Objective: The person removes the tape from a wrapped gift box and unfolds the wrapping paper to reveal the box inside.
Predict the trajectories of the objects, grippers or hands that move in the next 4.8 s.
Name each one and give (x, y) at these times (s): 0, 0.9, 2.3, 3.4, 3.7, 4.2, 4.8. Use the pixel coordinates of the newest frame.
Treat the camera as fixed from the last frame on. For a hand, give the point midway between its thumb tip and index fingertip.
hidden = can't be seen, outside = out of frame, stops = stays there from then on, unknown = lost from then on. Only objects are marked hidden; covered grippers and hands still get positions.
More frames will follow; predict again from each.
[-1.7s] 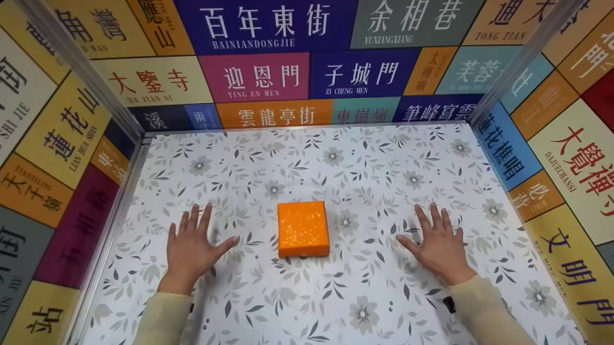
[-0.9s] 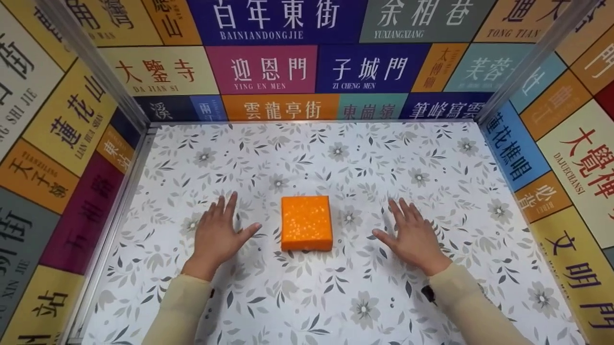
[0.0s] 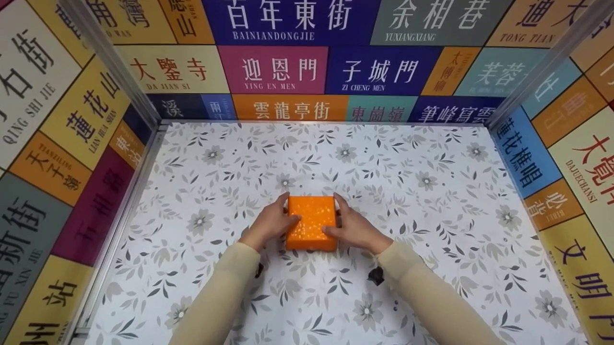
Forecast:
left hand: (300, 199) (303, 191) (301, 203) (304, 204) (305, 210) (304, 212) (308, 221)
right hand: (335, 206) (338, 199) (339, 205) (340, 214) (340, 217) (346, 213) (322, 221)

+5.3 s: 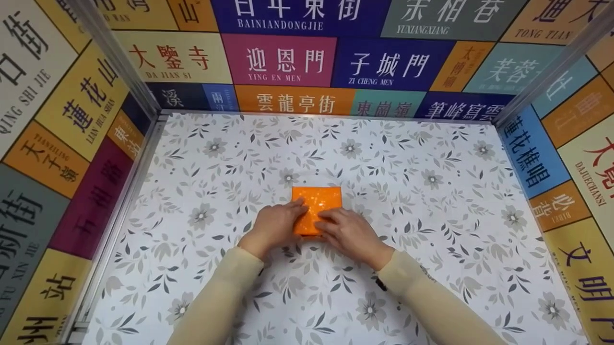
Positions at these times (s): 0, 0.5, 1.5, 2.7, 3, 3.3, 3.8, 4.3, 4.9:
right hand: (323, 226) (320, 222) (330, 239) (341, 211) (339, 214) (339, 217) (341, 217) (335, 220) (330, 227)

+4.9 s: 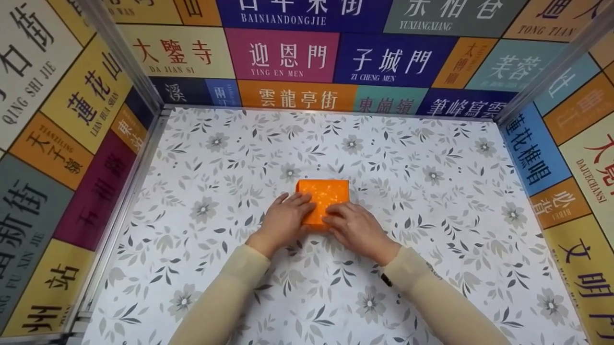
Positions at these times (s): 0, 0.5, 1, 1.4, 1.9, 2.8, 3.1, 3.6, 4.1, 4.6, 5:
left hand: (318, 210) (318, 210) (318, 210) (318, 210) (320, 210) (326, 212) (332, 214) (334, 218) (332, 217) (327, 212) (321, 208)
right hand: (331, 221) (329, 218) (332, 224) (335, 227) (348, 213) (346, 214) (343, 214) (344, 213) (351, 207) (350, 212) (347, 213)

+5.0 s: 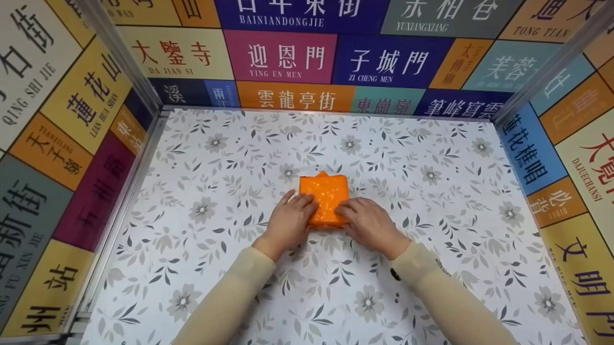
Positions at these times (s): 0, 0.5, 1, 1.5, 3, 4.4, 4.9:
right hand: (345, 213) (344, 212) (343, 212) (340, 211) (336, 223) (331, 207) (333, 206)

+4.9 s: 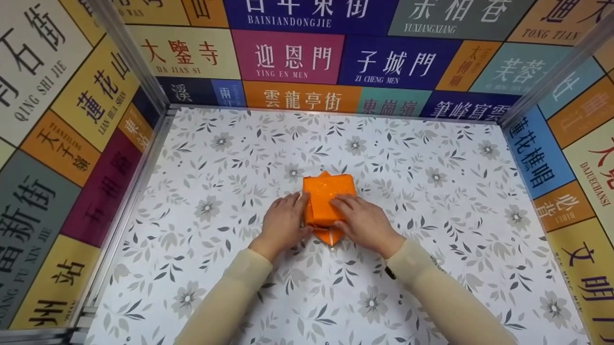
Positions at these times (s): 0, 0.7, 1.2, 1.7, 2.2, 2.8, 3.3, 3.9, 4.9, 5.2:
orange wrapping paper: (328, 203) (332, 203) (341, 205) (352, 208) (354, 212) (357, 213) (357, 214) (357, 214) (332, 233) (330, 234)
left hand: (316, 205) (317, 205) (317, 206) (317, 206) (318, 205) (332, 208) (330, 203) (332, 209) (267, 207) (260, 216)
right hand: (338, 206) (354, 200) (389, 190) (406, 209) (394, 219) stops

